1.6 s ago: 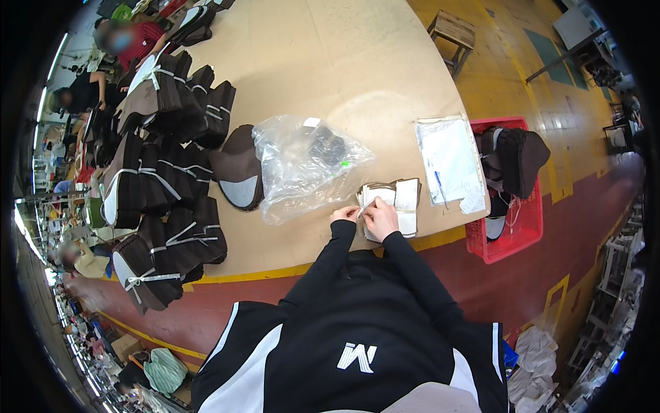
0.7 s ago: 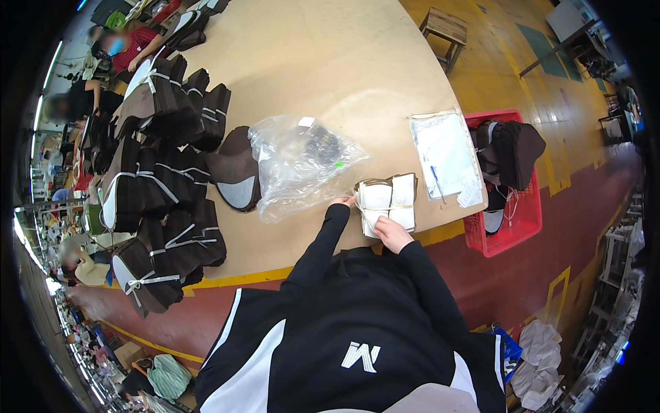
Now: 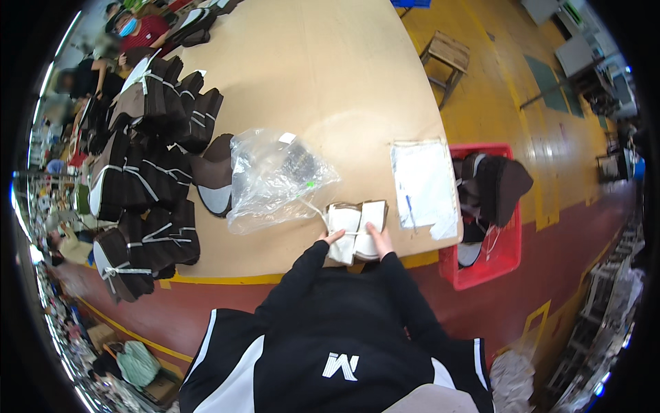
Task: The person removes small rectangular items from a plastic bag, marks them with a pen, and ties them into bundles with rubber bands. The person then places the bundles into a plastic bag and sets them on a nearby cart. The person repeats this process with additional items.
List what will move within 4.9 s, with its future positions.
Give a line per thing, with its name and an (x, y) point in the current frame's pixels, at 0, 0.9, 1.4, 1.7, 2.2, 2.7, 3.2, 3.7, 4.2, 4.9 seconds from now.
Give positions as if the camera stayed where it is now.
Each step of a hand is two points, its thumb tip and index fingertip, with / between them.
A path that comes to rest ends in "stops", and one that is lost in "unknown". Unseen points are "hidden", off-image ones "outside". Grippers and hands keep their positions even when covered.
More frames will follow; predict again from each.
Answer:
wide tied double bundle of white and brown pieces: (356, 230) (391, 119) hidden hidden hidden hidden hidden hidden (398, 120) (398, 120)
clear plastic supply bag with knot ties: hidden hidden (364, 336) (364, 336) (364, 336) (366, 335) (369, 328) (360, 331) (298, 358) (271, 235)
left hand: (342, 229)/(332, 229) (392, 240)/(384, 236) (375, 314)/(374, 315) (385, 327)/(385, 324) (366, 318)/(368, 316) (366, 334)/(367, 342) (361, 327)/(370, 324) (357, 326)/(371, 322) (316, 365)/(324, 364) (261, 247)/(255, 231)
right hand: (368, 224)/(377, 225) (405, 117)/(415, 105) (286, 197)/(275, 188) (260, 307)/(255, 307) (324, 314)/(320, 315) (334, 299)/(324, 303) (337, 300)/(326, 304) (343, 302)/(339, 299) (289, 317)/(295, 323) (308, 262)/(305, 253)

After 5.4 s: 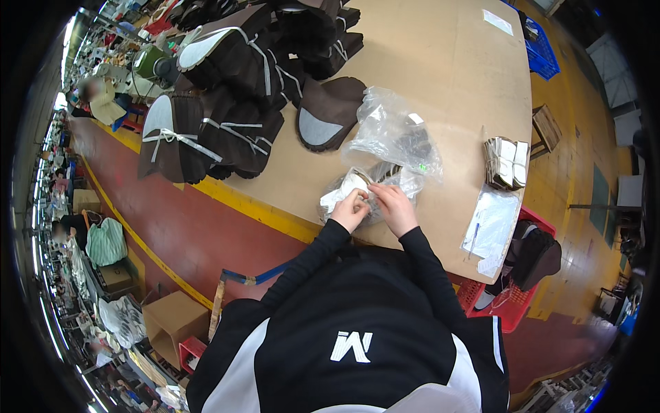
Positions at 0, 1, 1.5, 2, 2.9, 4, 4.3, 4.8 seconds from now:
left hand: (366, 208)/(364, 199) (376, 217)/(376, 211) (376, 213)/(373, 211) (379, 213)/(380, 208) (379, 204)/(379, 205) (382, 207)/(380, 210) (380, 198)/(381, 203) (377, 193)/(379, 197)
right hand: (380, 198)/(374, 189) (387, 218)/(386, 226) (383, 219)/(386, 216) (384, 216)/(388, 213) (388, 212)/(391, 206) (388, 218)/(391, 213) (384, 213)/(385, 207) (389, 210)/(390, 205)

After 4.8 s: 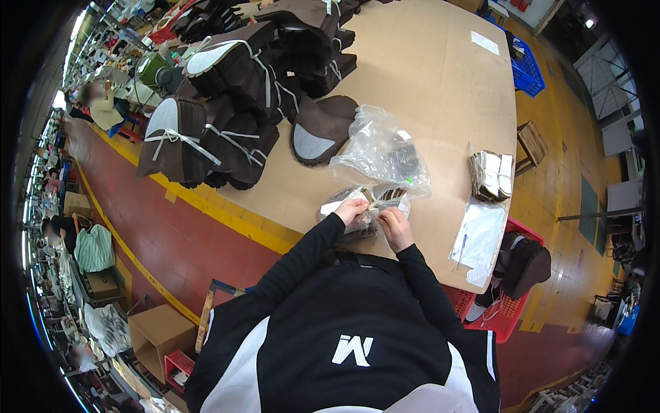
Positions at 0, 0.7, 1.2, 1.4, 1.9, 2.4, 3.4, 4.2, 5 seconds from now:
left hand: (368, 205)/(369, 209) (367, 208)/(364, 204) (365, 210)/(365, 207) (367, 214)/(365, 211) (368, 206)/(369, 210) (369, 216)/(368, 212) (373, 219)/(374, 215) (360, 209)/(359, 203) (363, 218)/(368, 202)
right hand: (379, 219)/(380, 214) (372, 218)/(373, 212) (372, 220)/(375, 216) (373, 219)/(375, 216) (375, 220)/(377, 215) (374, 220)/(377, 217) (377, 222)/(381, 221) (379, 223)/(379, 215) (401, 214)/(395, 220)

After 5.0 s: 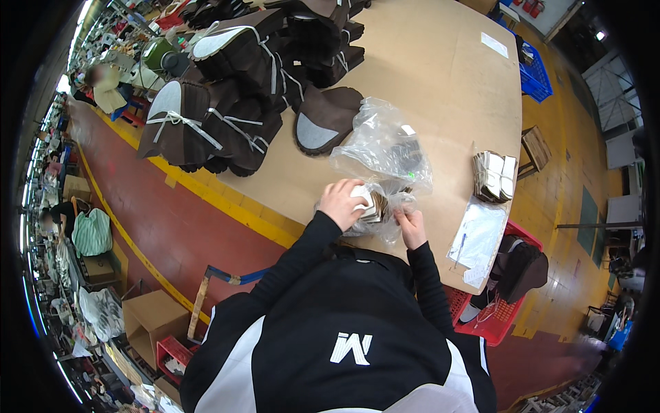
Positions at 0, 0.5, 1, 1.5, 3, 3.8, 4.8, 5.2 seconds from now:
clear plastic supply bag with knot ties: (366, 210) (367, 215) (369, 215) (364, 212) (362, 205) (362, 205) (355, 205) (343, 200)
brown bundle with rubber band: hidden (392, 196) (394, 202) (397, 194) (425, 204) (385, 144) stops
left hand: (362, 211)/(368, 194) (380, 210)/(378, 184) (382, 215)/(384, 189) (384, 212)/(384, 188) (355, 191)/(368, 165) (353, 155)/(372, 127) (323, 217)/(327, 203) (307, 215)/(312, 191)
right hand: (400, 208)/(395, 214) (396, 220)/(395, 206) (384, 208)/(407, 193) (387, 196)/(402, 185) (435, 208)/(415, 199) (379, 154)/(384, 142) (363, 199)/(348, 168) (372, 204)/(382, 175)

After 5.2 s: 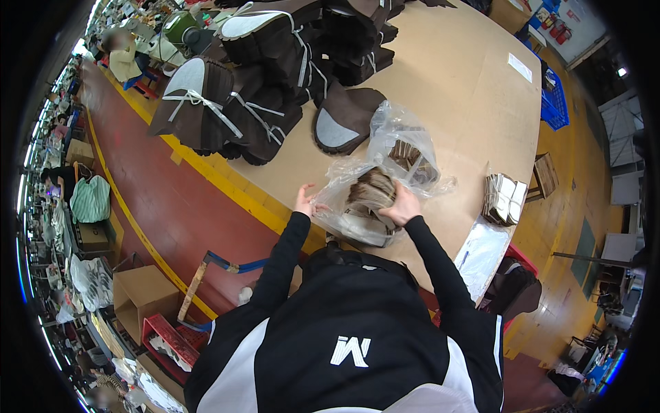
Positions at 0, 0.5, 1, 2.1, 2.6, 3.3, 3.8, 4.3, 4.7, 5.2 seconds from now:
clear plastic supply bag with knot ties: (356, 204) (379, 206) (374, 208) (411, 222) stops
tied white and brown bundle with paper slip: (372, 194) (459, 214) (453, 226) stops
string-tied bundle of white and brown pieces: hidden (370, 226) (371, 229) (392, 190) (437, 263) stops
white and brown bundle with yellow rubber band: hidden (376, 193) (376, 193) hidden (366, 201) (366, 203) (371, 217) (392, 234) (404, 233) (440, 247)
left hand: (315, 213)/(322, 189) (348, 205)/(360, 196) (355, 240)/(371, 215) (374, 218)/(370, 176) (361, 211)/(367, 206) (365, 193)/(373, 200) (365, 199)/(378, 208) (392, 217)/(398, 222) (394, 225)/(392, 209) (389, 226)/(397, 215)
right hand: (383, 210)/(395, 182) (448, 239)/(479, 226) (410, 249)/(416, 239) (374, 221)/(390, 196) (454, 276)/(443, 256) (423, 236)/(430, 225) (383, 234)/(396, 207) (406, 245)/(414, 225) (416, 242)/(417, 218) (449, 246)/(429, 232)

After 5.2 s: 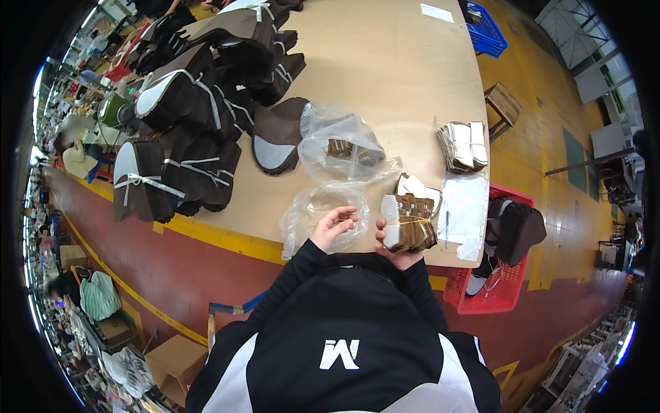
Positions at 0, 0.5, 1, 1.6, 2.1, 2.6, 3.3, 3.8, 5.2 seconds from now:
large clear plastic bag with green sticker: (340, 144) (342, 144) (349, 132) (341, 158) stops
clear plastic supply bag with knot ties: (322, 214) (322, 214) (322, 214) (340, 229) (323, 229) (300, 217) stops
white and brown bundle with yellow rubber band: (407, 223) (388, 212) (339, 147) (335, 152) stops
blue ballpoint pen: (447, 225) (447, 225) (447, 225) (447, 225) (447, 225) (447, 225) (447, 225) (450, 219) (413, 267)
left hand: (348, 222)/(353, 209) (326, 171)/(322, 159) (315, 163)/(323, 131) (306, 178)/(301, 143) (321, 199)/(313, 169) (302, 245)/(294, 240) (363, 252)/(364, 239) (392, 268)/(386, 238) (392, 267)/(383, 241)
right hand: (415, 219)/(388, 214) (408, 201)/(382, 205) (350, 136)/(341, 140) (367, 243)/(373, 223) (338, 230)/(338, 206) (403, 216)/(404, 207) (449, 242)/(453, 240) (440, 235)/(441, 236) (395, 263)/(402, 262)

